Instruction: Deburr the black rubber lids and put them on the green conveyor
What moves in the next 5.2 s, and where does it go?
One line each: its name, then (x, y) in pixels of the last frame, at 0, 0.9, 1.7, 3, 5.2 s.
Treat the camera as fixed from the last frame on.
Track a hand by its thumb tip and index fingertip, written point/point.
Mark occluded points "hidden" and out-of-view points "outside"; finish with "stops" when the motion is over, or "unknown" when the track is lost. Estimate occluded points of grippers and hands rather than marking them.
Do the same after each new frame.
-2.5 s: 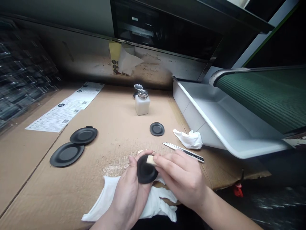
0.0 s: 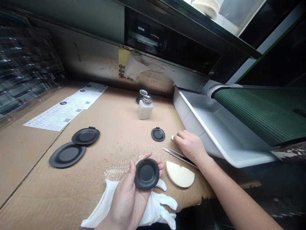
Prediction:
black rubber lid: (147, 174) (143, 171) (144, 171) (145, 172) (167, 126)
utility knife: (181, 157) (166, 167) (149, 170) (177, 154) (192, 158)
crumpled white cloth: (174, 138) (187, 144) stops
left hand: (138, 160)/(149, 155) (131, 161)/(141, 155) (136, 163)/(142, 155) (137, 161)/(148, 155) unknown
right hand: (178, 138)/(178, 141) (170, 173)/(167, 162) (155, 176)/(149, 163) (180, 157)/(175, 152) unknown

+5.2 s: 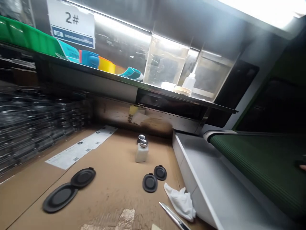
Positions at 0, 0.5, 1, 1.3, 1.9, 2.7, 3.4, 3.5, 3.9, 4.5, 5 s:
cream half-round sponge: (156, 227) (156, 227) outside (163, 225) (135, 215) (135, 210) (139, 210) (147, 207) (136, 217) outside outside

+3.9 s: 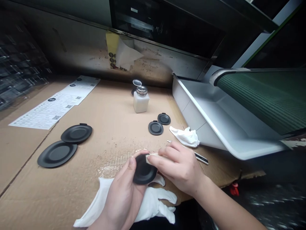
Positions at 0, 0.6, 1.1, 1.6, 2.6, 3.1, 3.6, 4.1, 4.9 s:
cream half-round sponge: (152, 159) (159, 172) (153, 180) (159, 171) (145, 166) (168, 151) (132, 169) (131, 172) (147, 174)
left hand: (134, 156)/(145, 151) (131, 157)/(144, 150) (131, 157)/(143, 151) (132, 157)/(144, 152) (127, 156)/(147, 152) (128, 157)/(146, 152) (123, 157)/(147, 154) stops
right hand: (155, 165)/(149, 160) (167, 177)/(158, 173) (158, 186)/(151, 179) (165, 172)/(157, 169) (155, 173)/(147, 165) (162, 151)/(160, 144) (138, 179)/(132, 167) (139, 177)/(131, 169) (147, 176)/(143, 167)

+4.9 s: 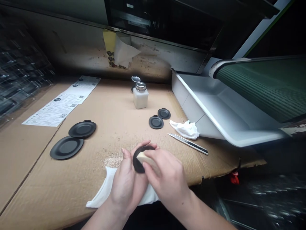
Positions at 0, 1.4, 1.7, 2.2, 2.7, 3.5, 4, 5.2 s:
cream half-round sponge: (148, 162) (137, 149) (139, 169) (153, 160) (189, 148) (154, 162) (173, 140) (178, 158)
crumpled white cloth: (185, 129) (185, 129) (185, 129) (185, 129) (185, 129) (185, 129) (185, 129) (177, 122)
left hand: (127, 146)/(148, 142) (127, 147)/(149, 145) (126, 146)/(151, 144) (126, 146)/(150, 143) (126, 147)/(150, 145) (134, 147)/(149, 144) (134, 147)/(148, 144) (130, 148)/(145, 143)
right hand: (148, 163)/(144, 155) (142, 158)/(137, 155) (144, 179)/(137, 172) (155, 162)/(151, 155) (187, 152)/(183, 143) (158, 172)/(150, 163) (181, 146)/(173, 140) (176, 108)/(173, 111)

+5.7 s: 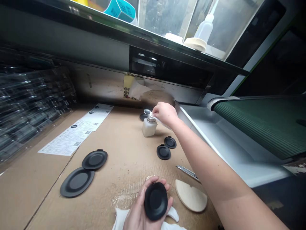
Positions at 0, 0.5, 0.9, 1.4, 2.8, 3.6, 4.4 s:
black rubber lid: (156, 201) (155, 199) (159, 198) (163, 199) (174, 209) (176, 209) (176, 208)
utility knife: (190, 174) (190, 174) (190, 174) (190, 174) (189, 170) (223, 198) (227, 197)
crumpled white cloth: (154, 118) (156, 119) (159, 172) (159, 178) (199, 161) stops
left hand: (144, 185)/(153, 177) (153, 193)/(153, 175) (147, 186)/(156, 178) (153, 187)/(163, 187) (184, 220)/(167, 185) (183, 220)/(178, 190) (185, 219)/(178, 189)
right hand: (155, 114)/(153, 115) (154, 112)/(152, 114) (162, 170)/(164, 174) (163, 177)/(170, 184) (189, 171)/(189, 172) (215, 207)/(200, 197) (218, 209)/(202, 205)

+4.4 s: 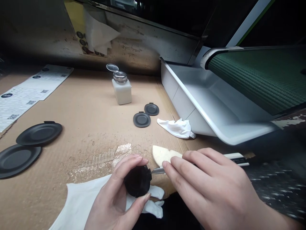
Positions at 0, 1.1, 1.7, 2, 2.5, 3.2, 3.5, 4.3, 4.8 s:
black rubber lid: (138, 180) (138, 179) (135, 178) (137, 179) (137, 179) (136, 178) (135, 177) (64, 149) (58, 138)
utility knife: (198, 165) (176, 150) (186, 156) (196, 164) (197, 163) (177, 147) (174, 142) (189, 148) (189, 148)
left hand: (149, 188)/(142, 160) (147, 187)/(139, 160) (147, 186)/(135, 159) (147, 188)/(141, 164) (147, 187)/(142, 163) (144, 184)/(134, 160) (145, 186)/(132, 161) (116, 165)/(117, 164) (116, 172)/(116, 165)
right hand: (182, 182)/(168, 174) (178, 150)/(171, 148) (180, 161)/(167, 154) (181, 177)/(166, 164) (182, 177)/(166, 166) (179, 148)/(173, 147) (176, 143)/(171, 140) (62, 134)/(73, 133) (54, 126)/(67, 121)

